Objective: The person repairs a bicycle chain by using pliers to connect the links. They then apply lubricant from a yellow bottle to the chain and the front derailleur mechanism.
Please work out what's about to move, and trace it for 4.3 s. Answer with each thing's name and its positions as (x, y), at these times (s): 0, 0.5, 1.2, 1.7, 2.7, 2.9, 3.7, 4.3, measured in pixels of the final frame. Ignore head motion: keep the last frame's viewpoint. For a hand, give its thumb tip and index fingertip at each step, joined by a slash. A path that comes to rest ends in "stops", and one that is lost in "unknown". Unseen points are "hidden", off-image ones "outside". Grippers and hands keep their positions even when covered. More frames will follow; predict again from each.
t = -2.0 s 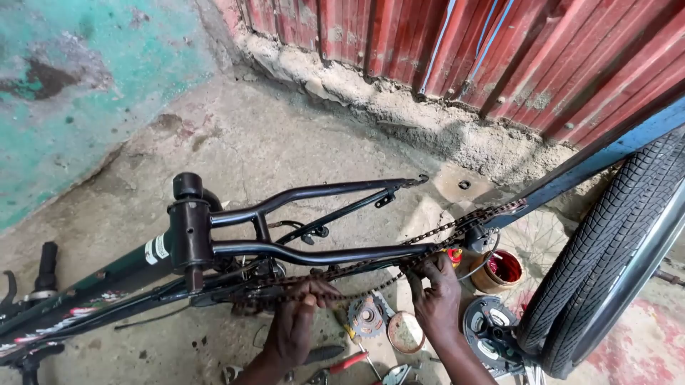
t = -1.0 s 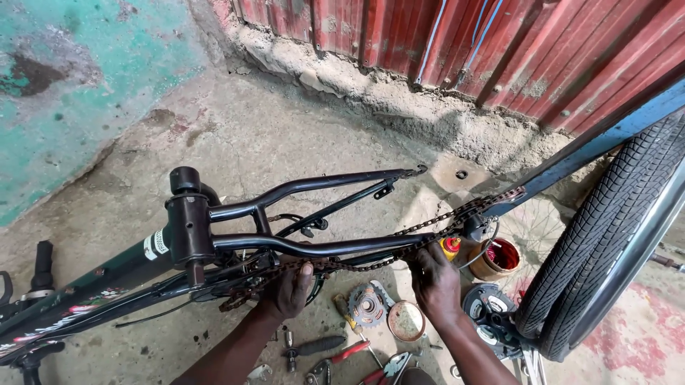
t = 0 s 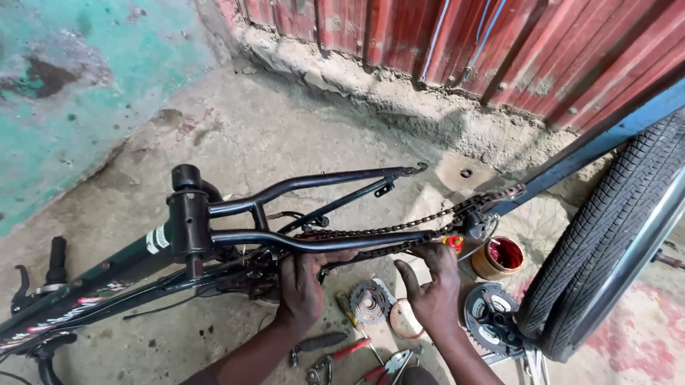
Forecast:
rusty bicycle chain: (369, 250) (379, 255) (388, 249) (384, 247) (381, 247) (381, 250) (376, 254) (381, 241)
gray cable housing: (479, 246) (479, 246) (479, 246) (479, 246) (460, 256) (465, 264) (468, 268) (470, 266)
left hand: (310, 256)/(330, 261) (364, 270)/(373, 277) (389, 275)/(372, 244) (399, 253)/(388, 282) (396, 252)/(389, 246) (397, 254)/(390, 248) (396, 255)/(391, 252) (395, 251)/(381, 250)
right hand: (398, 263)/(412, 251) (389, 263)/(394, 253) (405, 221)/(425, 245) (416, 251)/(403, 274) (413, 257)/(400, 274) (416, 247)/(397, 271) (411, 251)/(405, 272) (374, 297)/(380, 312)

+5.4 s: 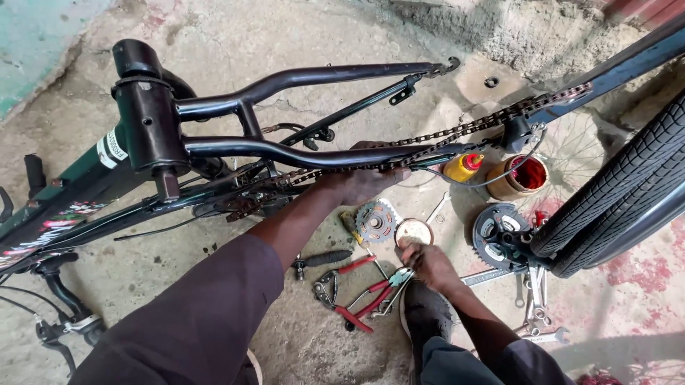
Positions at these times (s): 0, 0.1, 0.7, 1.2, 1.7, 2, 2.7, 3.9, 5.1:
rusty bicycle chain: (385, 165) (388, 162) (392, 159) (398, 162) (393, 160) (397, 155) (389, 161) (393, 161) (388, 168)
round jar lid: (413, 234) (413, 234) (413, 234) (413, 234) (413, 234) (413, 234) (483, 264) (519, 298) (519, 298)
blue-handled flat wrench: (392, 212) (392, 212) (392, 212) (392, 212) (392, 212) (392, 212) (392, 212) (392, 212) (433, 222)
gray cable housing: (490, 181) (490, 181) (490, 181) (490, 181) (490, 181) (490, 181) (490, 181) (505, 195) (501, 166)
left hand: (406, 169)/(392, 175) (411, 172)/(398, 175) (409, 168)/(401, 166) (413, 172)/(402, 175) (414, 168)/(397, 172) (414, 159)/(405, 167) (407, 156)/(394, 168) (408, 162)/(395, 170) (399, 178)/(391, 178)
right hand: (416, 263)/(407, 258) (411, 252)/(405, 245) (382, 311)/(378, 277) (420, 267)/(423, 270) (493, 259)/(494, 261) (432, 258)/(438, 249) (473, 287)/(502, 266) (420, 156)/(409, 174) (457, 228)/(455, 234)

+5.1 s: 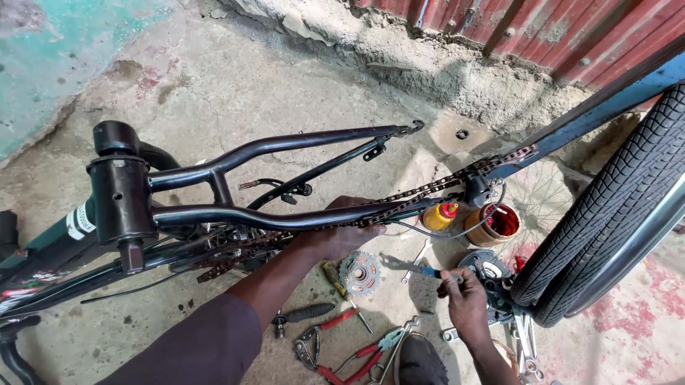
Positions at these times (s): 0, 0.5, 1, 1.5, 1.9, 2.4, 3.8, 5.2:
blue-handled flat wrench: (420, 269) (435, 249) (463, 285) (433, 312) (421, 312) (457, 288) (407, 248) (428, 279)
left hand: (380, 231)/(373, 231) (379, 232)/(376, 227) (382, 232)/(381, 222) (380, 231)/(381, 222) (376, 230)/(376, 228) (387, 247)/(375, 210) (377, 235)/(377, 224) (385, 225)/(382, 223)
right hand: (443, 276)/(442, 282) (441, 265)/(407, 266) (444, 275)/(427, 278) (395, 292)/(411, 296) (384, 289)/(406, 300) (410, 241)/(400, 272) (398, 211)/(386, 233) (426, 269)/(406, 274)

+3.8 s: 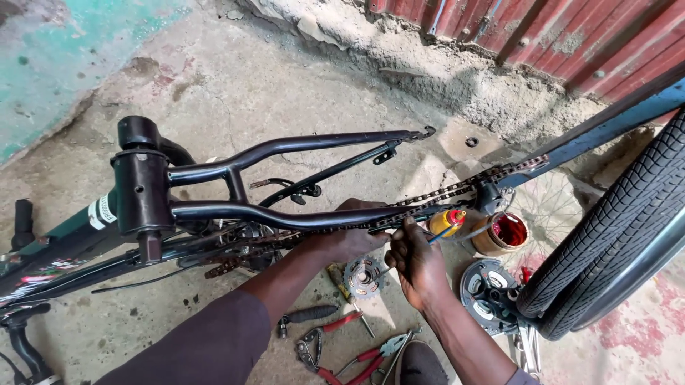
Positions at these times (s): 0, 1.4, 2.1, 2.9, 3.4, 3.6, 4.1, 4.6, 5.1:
blue-handled flat wrench: (420, 248) (437, 280) (393, 277) stops
gray cable housing: (474, 233) (474, 233) (492, 232) (542, 249) (485, 233) (490, 233) (497, 243) stops
left hand: (389, 234)/(389, 223) (397, 225)/(394, 222) (395, 229)/(390, 221) (398, 230)/(391, 225) (383, 234)/(388, 221) (385, 232)/(384, 222) (385, 223)/(383, 219) stops
right hand: (410, 211)/(397, 232) (435, 270)/(414, 275) (456, 233)/(429, 228) (499, 241)/(473, 241) (427, 249)/(430, 246) (409, 237)/(411, 219) (411, 224)/(408, 227) (412, 223)/(413, 232) (415, 228)/(413, 227)

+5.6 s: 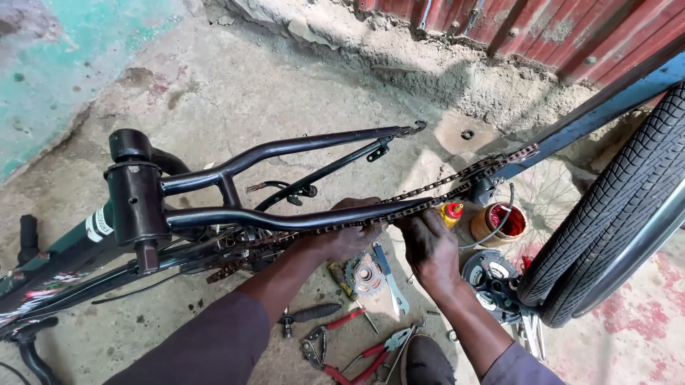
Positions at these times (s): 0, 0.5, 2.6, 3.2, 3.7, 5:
gray cable housing: (488, 236) (494, 238) (468, 226) stops
left hand: (378, 219)/(374, 226) (378, 234)/(382, 220) (379, 225)/(376, 216) (391, 219)/(385, 219) (393, 218)/(385, 213) (385, 234)/(385, 225)
right hand: (403, 222)/(399, 224) (408, 223)/(406, 228) (412, 221)/(396, 233) (430, 297)/(433, 294) (431, 296)/(435, 281) (423, 242)/(416, 234)

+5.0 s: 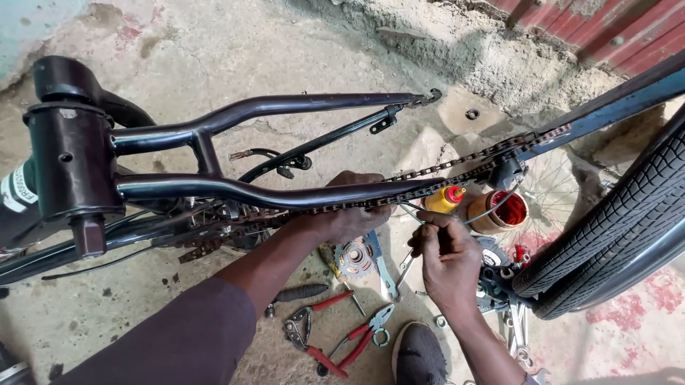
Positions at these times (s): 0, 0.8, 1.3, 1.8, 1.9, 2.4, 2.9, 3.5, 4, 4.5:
red-handled pliers: (366, 330) (366, 330) (368, 331) (382, 304) (405, 295) (412, 272) (420, 257) (417, 254) (426, 257) (421, 261)
gray cable housing: (479, 215) (510, 226) (486, 222) stops
left hand: (385, 216)/(386, 206) (418, 192)/(405, 185) (385, 184)/(394, 180) (399, 202)/(398, 195) (394, 202)/(395, 192) (394, 200)/(395, 189) (396, 214)/(398, 193) (399, 217)/(400, 197) (405, 213)/(412, 196) (394, 208)/(396, 196)
right hand: (427, 227)/(420, 218) (448, 206)/(425, 210) (382, 315)/(373, 292) (375, 331)/(381, 317) (390, 310)/(387, 297) (400, 288)/(387, 274) (415, 274)/(415, 277) (434, 269)/(420, 264) (435, 282)/(414, 263) (434, 292)/(409, 284)

